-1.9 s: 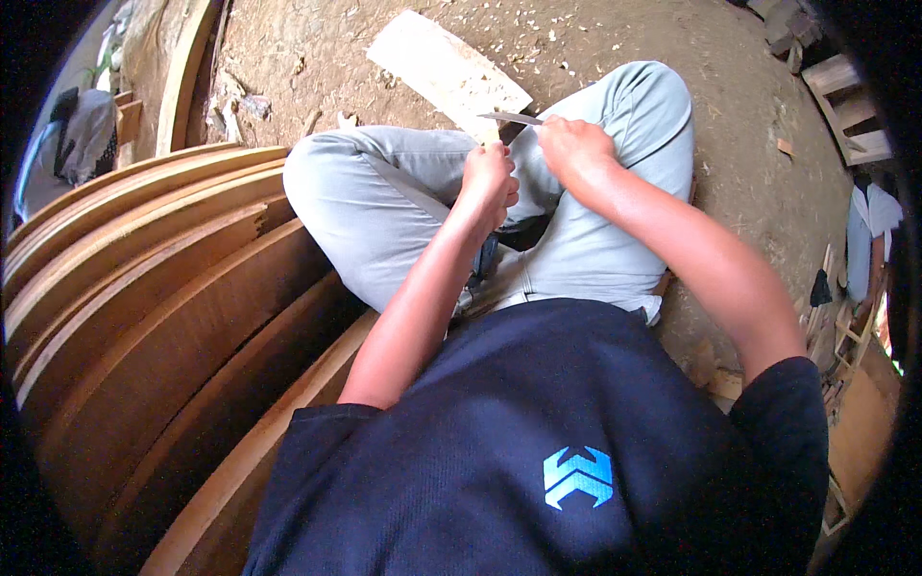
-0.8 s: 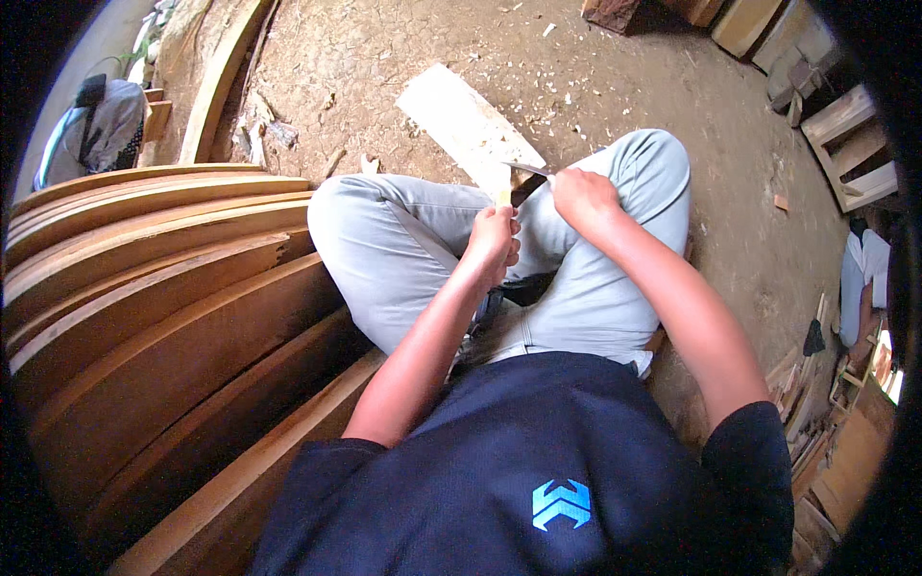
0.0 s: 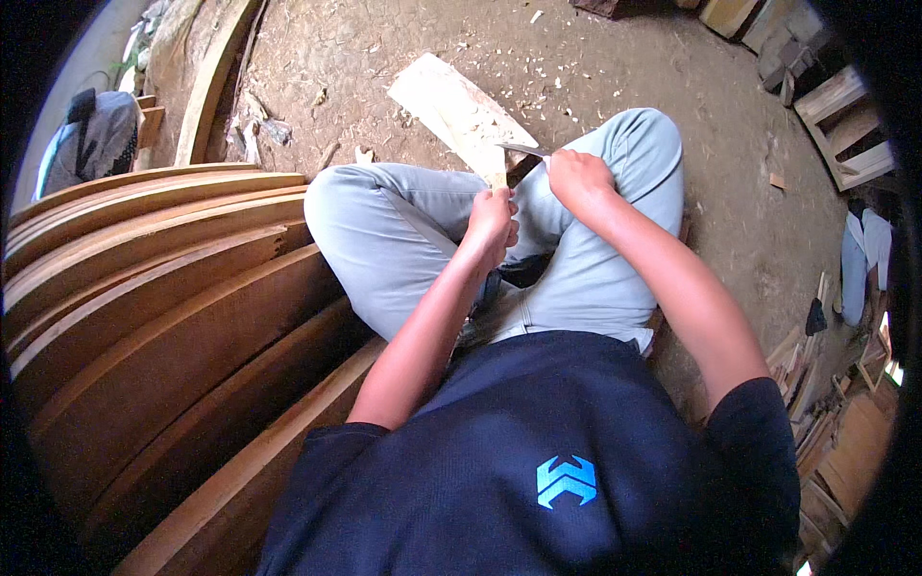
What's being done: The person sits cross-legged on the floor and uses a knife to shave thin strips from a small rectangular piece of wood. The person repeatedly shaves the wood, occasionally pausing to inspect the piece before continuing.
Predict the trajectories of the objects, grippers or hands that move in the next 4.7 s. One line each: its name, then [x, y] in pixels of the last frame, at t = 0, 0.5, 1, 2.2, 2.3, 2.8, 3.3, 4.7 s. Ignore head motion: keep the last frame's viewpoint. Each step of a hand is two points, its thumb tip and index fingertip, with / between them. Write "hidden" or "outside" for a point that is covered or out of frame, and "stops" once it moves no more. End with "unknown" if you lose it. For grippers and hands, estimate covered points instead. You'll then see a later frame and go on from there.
knife with curved blade: [534, 153] [533, 172] [546, 158] [543, 104] [543, 104] [543, 104] [543, 104] [519, 145]
small narrow wood piece: [497, 176] [496, 180] [497, 178] [473, 136] [471, 135] [472, 149] [418, 152] [371, 159]
left hand: [509, 190]/[514, 195] [505, 190]/[512, 196] [502, 190]/[509, 194] [487, 168]/[463, 153] [485, 170]/[460, 152] [472, 181]/[454, 167] [434, 170]/[430, 178] [401, 171]/[405, 181]
right hand: [556, 166]/[563, 174] [558, 192]/[562, 199] [553, 162]/[560, 174] [479, 118]/[468, 117] [481, 116]/[468, 111] [490, 102]/[483, 101] [504, 130]/[516, 106] [548, 140]/[550, 146]

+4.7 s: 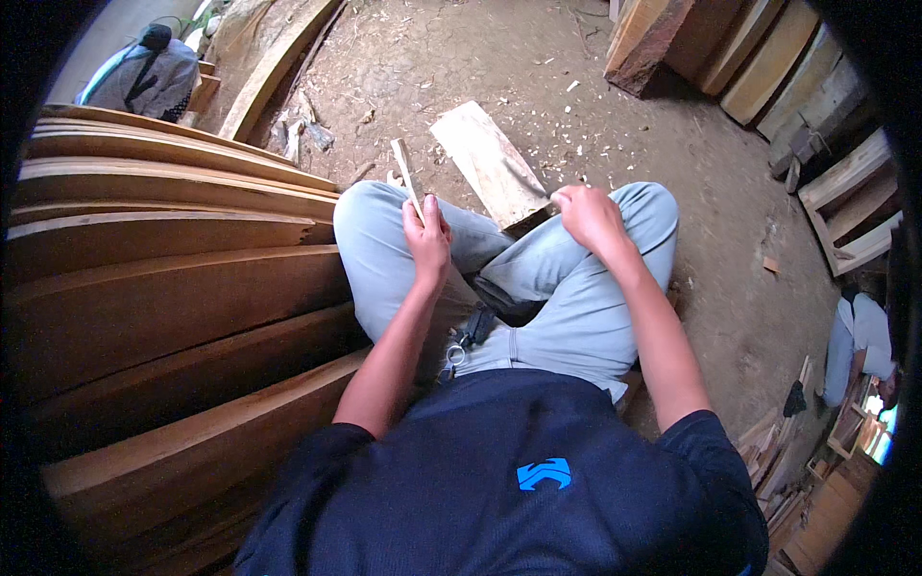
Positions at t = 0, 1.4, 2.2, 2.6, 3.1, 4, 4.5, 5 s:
knife with curved blade: [539, 193] [555, 187] [504, 151] stops
small narrow wood piece: [408, 180] [455, 181] [496, 198] [494, 192] [492, 181] [490, 188] [496, 190] [498, 178]
left hand: [431, 197]/[432, 207] [459, 202]/[469, 206] [484, 205]/[488, 210] [493, 186]/[497, 208] [481, 186]/[492, 207] [476, 193]/[490, 209] [487, 192]/[492, 206] [489, 188]/[498, 207]
right hand: [563, 197]/[565, 204] [576, 198]/[574, 201] [508, 164]/[498, 155] [514, 148]/[503, 151] [521, 144]/[508, 139] [521, 146]/[510, 139] [509, 154]/[501, 148] [512, 154]/[503, 148]

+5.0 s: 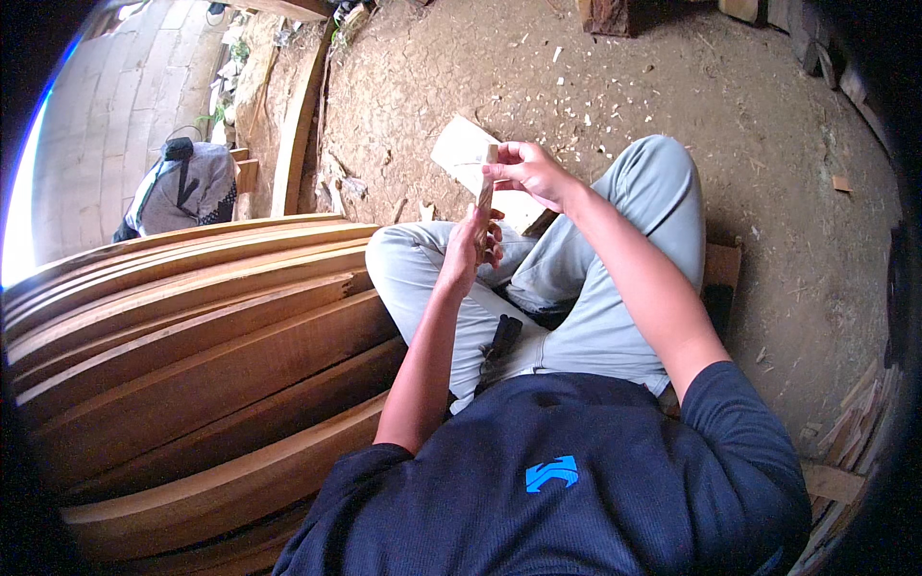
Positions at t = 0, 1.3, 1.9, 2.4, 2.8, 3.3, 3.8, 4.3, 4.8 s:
knife with curved blade: [487, 163] [487, 163] [487, 163] [487, 163] [487, 163] [487, 163] [511, 164] [522, 222] [516, 235]
small narrow wood piece: [484, 194] [442, 198] [468, 160] [457, 163] [462, 171] [452, 200] [484, 214] [515, 220] [511, 217]
left hand: [476, 208]/[496, 221] [424, 198]/[393, 183] [485, 209]/[488, 199] [485, 209]/[488, 206] [480, 201]/[489, 201] [461, 221]/[472, 234] [492, 230]/[497, 245] [525, 232]/[535, 244] [524, 227]/[534, 240]
right hand: [486, 167]/[482, 161] [492, 218]/[483, 204] [488, 198]/[484, 196] [487, 200]/[484, 190] [490, 208]/[490, 194] [518, 194]/[529, 164] [549, 188]/[548, 175] [561, 230]/[580, 230] [564, 240]/[587, 241]

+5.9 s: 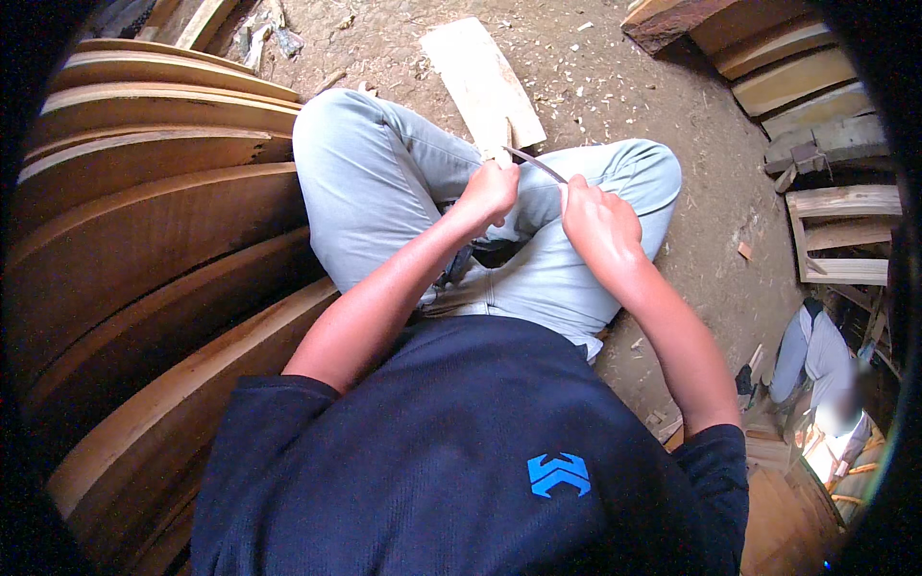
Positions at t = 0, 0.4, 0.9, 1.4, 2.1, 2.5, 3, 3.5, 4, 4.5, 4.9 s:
knife with curved blade: [545, 168] [548, 171] [535, 152] [541, 150] [535, 133] [544, 152] [540, 158] [535, 137] [542, 151] [536, 141] [539, 139]
right hand: [569, 189]/[584, 199] [570, 191]/[586, 202] [555, 181]/[561, 183] [558, 165]/[574, 175] [560, 157]/[564, 161] [570, 175]/[579, 183] [565, 185]/[574, 192] [552, 158]/[562, 166] [565, 178]/[576, 185] [553, 170]/[557, 173] [567, 169]/[570, 170]

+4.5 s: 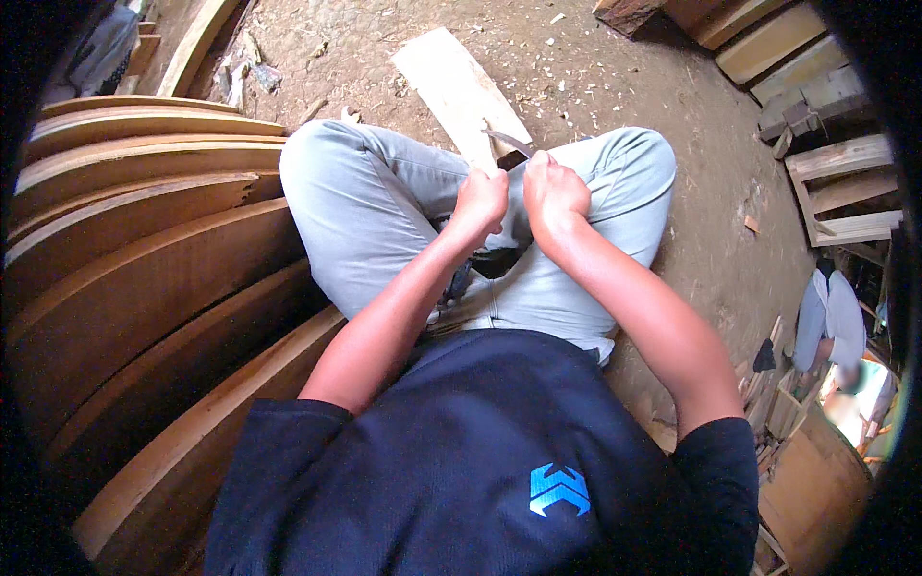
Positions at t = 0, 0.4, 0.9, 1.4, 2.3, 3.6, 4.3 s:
knife with curved blade: [519, 145] [523, 142] [522, 145] [514, 134] [521, 147] [531, 172] [534, 132]
left hand: [498, 175]/[500, 197] [499, 171]/[498, 196] [501, 173]/[501, 197] [503, 181]/[501, 202] [501, 183]/[499, 203] [504, 180]/[501, 195] [486, 171]/[484, 184]
right hand: [542, 171]/[547, 173] [556, 169]/[560, 169] [554, 172]/[558, 169] [539, 163]/[545, 159] [551, 165]/[557, 171] [559, 189]/[578, 197] [548, 147]/[561, 158]

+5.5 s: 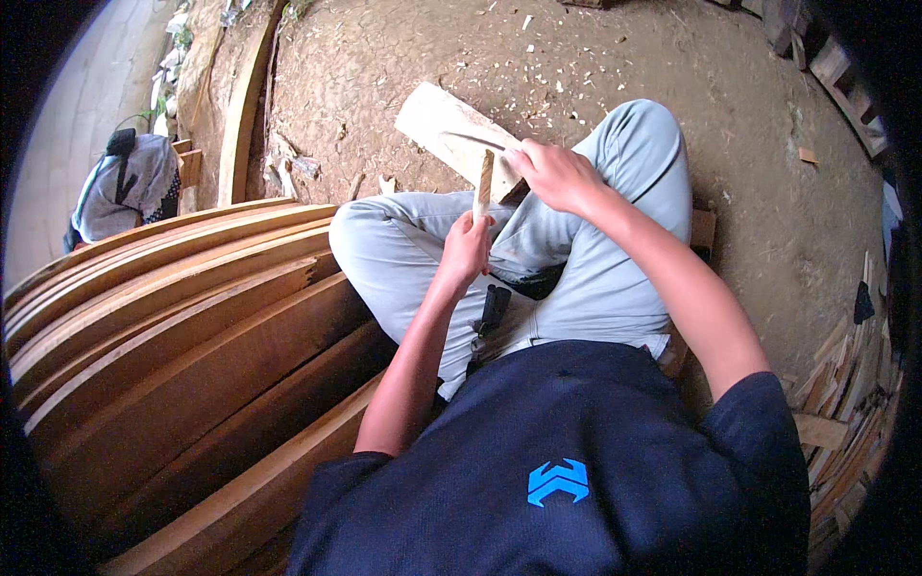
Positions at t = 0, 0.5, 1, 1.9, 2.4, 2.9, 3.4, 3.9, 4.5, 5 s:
knife with curved blade: [490, 144] [522, 206] [524, 208] [516, 206] [531, 211] [536, 222] [532, 226] [527, 216] [521, 215] [538, 219]
small narrow wood piece: [483, 189] [488, 192] [490, 191] [488, 187] [503, 199] [503, 200] [502, 202] [504, 199] [501, 201] [511, 199]
left hand: [485, 214]/[493, 227] [493, 217]/[494, 235] [496, 211]/[495, 225] [490, 218]/[482, 228] [507, 221]/[498, 245] [507, 219]/[504, 239] [510, 224]/[502, 240] [505, 224]/[499, 246] [499, 226]/[505, 241] [527, 225]/[536, 240]
right hand: [513, 158]/[530, 159] [547, 216]/[564, 219] [550, 222]/[569, 227] [548, 229]/[554, 231] [562, 232]/[569, 241] [571, 246]/[574, 255] [556, 247]/[569, 254] [550, 241]/[557, 241] [552, 240]/[555, 242] [560, 238]/[574, 243]

